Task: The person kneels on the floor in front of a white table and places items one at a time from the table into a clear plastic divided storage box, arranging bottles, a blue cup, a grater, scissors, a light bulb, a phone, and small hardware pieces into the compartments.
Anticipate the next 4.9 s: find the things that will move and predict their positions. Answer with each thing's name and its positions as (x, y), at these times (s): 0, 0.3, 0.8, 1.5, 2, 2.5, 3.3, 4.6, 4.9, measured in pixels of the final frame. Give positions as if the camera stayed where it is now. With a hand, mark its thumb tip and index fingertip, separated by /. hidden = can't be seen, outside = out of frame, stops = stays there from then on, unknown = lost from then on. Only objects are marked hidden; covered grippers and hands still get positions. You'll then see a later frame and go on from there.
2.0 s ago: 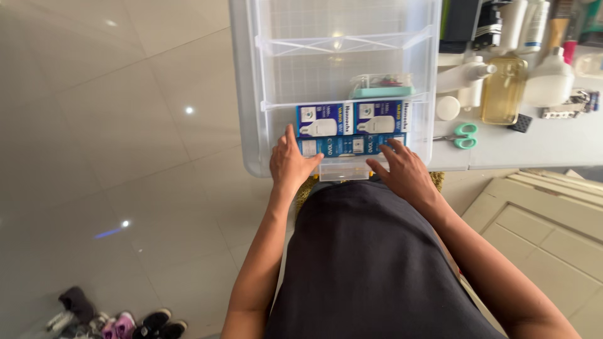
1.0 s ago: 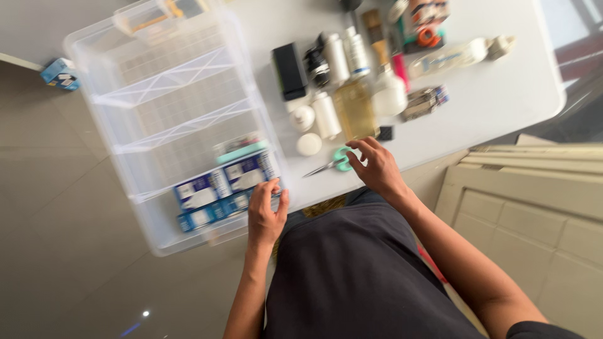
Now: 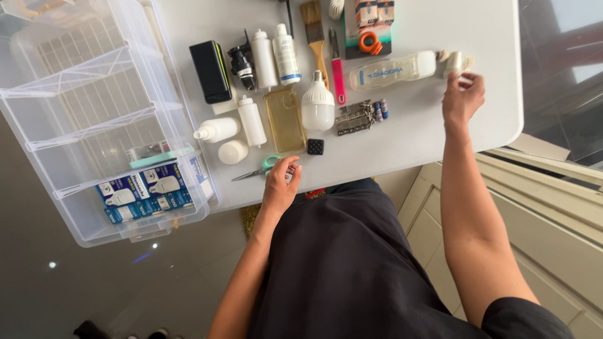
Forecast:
small white plastic fitting: (455, 63) (457, 77) (400, 97) (259, 165) (200, 210) (181, 227) (116, 229) (116, 198) (116, 198)
left hand: (301, 167)/(297, 158) (317, 168)/(315, 159) (337, 146)/(334, 131) (239, 193)/(240, 168) (169, 240)/(174, 219) (153, 260)/(157, 241) (68, 268)/(68, 259) (91, 254)/(83, 242) (121, 246)/(117, 233)
right hand: (453, 72)/(464, 75) (459, 85)/(459, 90) (414, 112)/(416, 99) (266, 181)/(268, 159) (192, 233)/(199, 209) (151, 270)/(167, 220) (87, 259)/(91, 239) (70, 240)/(67, 230) (152, 218)/(151, 208)

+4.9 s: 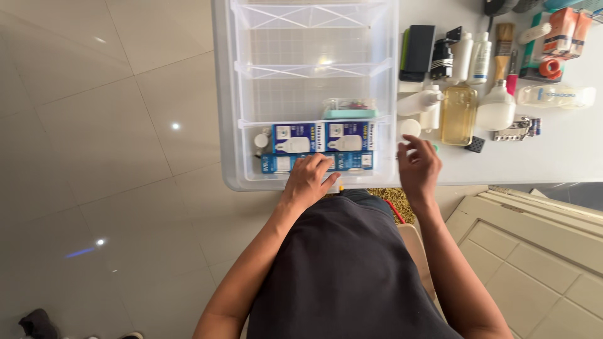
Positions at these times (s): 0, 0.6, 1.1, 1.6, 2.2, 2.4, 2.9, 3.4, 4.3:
clear plastic divided storage box: (313, 80) (311, 80) (286, 83) (261, 92) (285, 109) (287, 99) (280, 98) (278, 105) (284, 89)
left hand: (338, 175)/(332, 162) (291, 131)/(278, 123) (255, 169)/(245, 170) (298, 190)/(284, 194) (277, 182)/(268, 182) (291, 178)/(284, 179) (317, 177)/(317, 177) (278, 181)/(270, 178) (405, 177)/(395, 177)
right hand: (399, 146)/(403, 136) (392, 164)/(396, 145) (390, 152)/(392, 133) (382, 100)/(394, 88) (362, 183)/(399, 156) (376, 158)/(405, 124) (392, 101)/(407, 72) (408, 144)/(420, 120) (464, 159)/(472, 149)

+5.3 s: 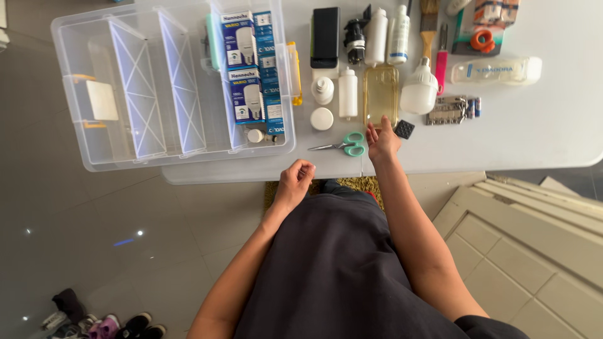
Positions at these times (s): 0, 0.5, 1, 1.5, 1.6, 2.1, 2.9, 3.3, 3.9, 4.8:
yellowish clear phone case: (381, 95) (385, 106) (378, 106) (373, 107) stops
clear Diadora bottle: (496, 72) (496, 72) (496, 72) (496, 72) (496, 72) (496, 72) (496, 72) (494, 78) (492, 86) (492, 86)
left hand: (314, 167)/(312, 169) (323, 168)/(320, 169) (321, 167)/(318, 168) (279, 158)/(280, 159) (266, 151)/(267, 152) (254, 145)/(256, 144) (379, 131)/(377, 130) (412, 125)/(407, 124) (432, 68)/(427, 69) (390, 58)/(386, 61)
right hand: (385, 117)/(382, 121) (388, 124)/(387, 129) (380, 127)/(374, 132) (354, 144)/(365, 141) (342, 140)/(356, 136) (329, 128)/(342, 122) (462, 88)/(492, 55) (474, 73)/(490, 63) (484, 45)/(496, 26) outside

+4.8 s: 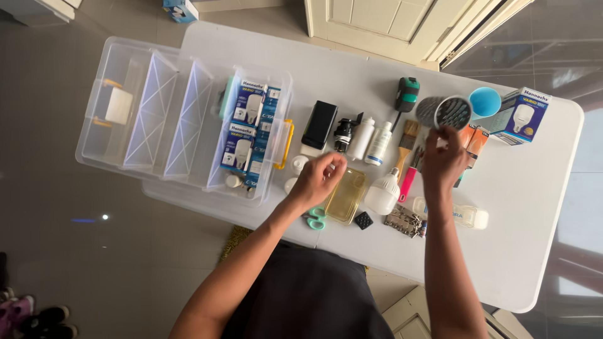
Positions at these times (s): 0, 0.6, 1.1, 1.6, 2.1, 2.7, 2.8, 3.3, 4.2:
dark perforated cup: (445, 113) (236, 117) (196, 86) (209, 93) (209, 79) stops
blue plastic cup: (483, 103) (483, 103) (483, 103) (483, 103) (483, 103) (483, 103) (483, 103) (473, 90) (317, 123)
left hand: (345, 166)/(344, 165) (209, 130)/(209, 120) (177, 123)/(173, 110) (179, 126)/(175, 112) (194, 117)/(190, 104) (290, 115)/(293, 108) (318, 112)/(319, 106) (359, 142)/(360, 136) (300, 146)/(281, 106)
right hand: (435, 131)/(439, 128) (228, 141)/(235, 131) (185, 98)/(189, 96) (210, 108)/(211, 111) (216, 103)/(222, 94) (405, 147)/(412, 140) (433, 141)/(442, 132) (456, 103)/(466, 95) (308, 144)/(314, 137)

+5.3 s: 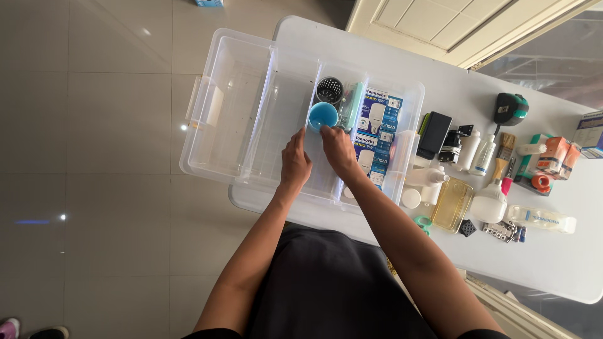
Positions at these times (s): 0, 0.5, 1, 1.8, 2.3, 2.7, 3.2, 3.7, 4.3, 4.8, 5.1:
blue plastic cup: (323, 117) (332, 107) stops
black rectangular power bank: (433, 136) (433, 136) (433, 136) (433, 136) (450, 126) stops
white bottle with nozzle: (426, 176) (426, 176) (426, 176) (426, 176) (426, 176) (426, 176) (426, 176) (426, 176) (426, 176) (469, 176) (418, 165)
left hand: (302, 152)/(302, 127) (309, 150)/(303, 126) (405, 172)/(411, 161) (428, 189)/(427, 172) (430, 194)/(422, 173) (431, 195)/(423, 174) (438, 188)/(428, 169) (474, 214)/(478, 206) (476, 183)/(468, 164) (497, 191)/(491, 171) (455, 175)/(434, 152)
right hand: (322, 132)/(324, 133) (335, 145)/(340, 125) (471, 196)/(480, 188) (486, 185)/(488, 179) (447, 136)/(457, 138) (448, 136)/(453, 139) (494, 152)/(513, 145) (497, 167)/(505, 162) (512, 198)/(523, 188) (507, 199)/(520, 180) (430, 202)/(438, 172)

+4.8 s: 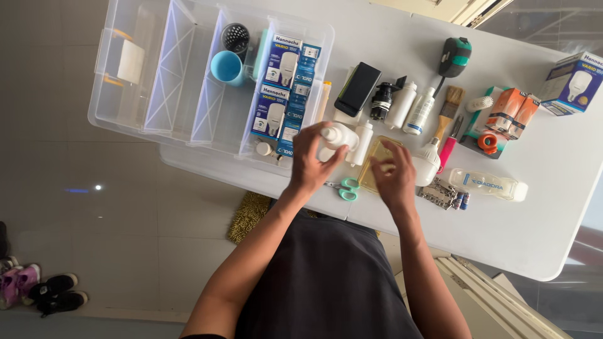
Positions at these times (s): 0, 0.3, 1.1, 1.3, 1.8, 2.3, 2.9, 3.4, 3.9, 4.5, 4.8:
white bottle with nozzle: (340, 137) (273, 122) (237, 126) (245, 121) (243, 115) stops
white cylindrical capped bottle: (360, 144) (360, 144) (360, 144) (360, 144) (360, 144) (360, 144) (357, 133) (347, 132) (212, 113) (198, 114) (194, 111)
left hand: (344, 149)/(330, 126) (271, 127)/(251, 102) (235, 123)/(227, 109) (247, 127)/(236, 109) (246, 117)/(237, 101) (295, 118)/(295, 105) (342, 155)/(343, 144) (324, 141)/(326, 126) (208, 134)/(200, 111) (203, 141)/(205, 130) (217, 132)/(217, 116)
right hand: (369, 160)/(382, 140) (268, 158)/(280, 128) (231, 136)/(242, 127) (239, 138)/(251, 129) (287, 138)/(296, 130) (384, 146)/(394, 141) (347, 139)/(363, 145) (341, 140)/(354, 139) (210, 123)/(225, 121) (207, 126)/(216, 131) (255, 129)/(262, 122)

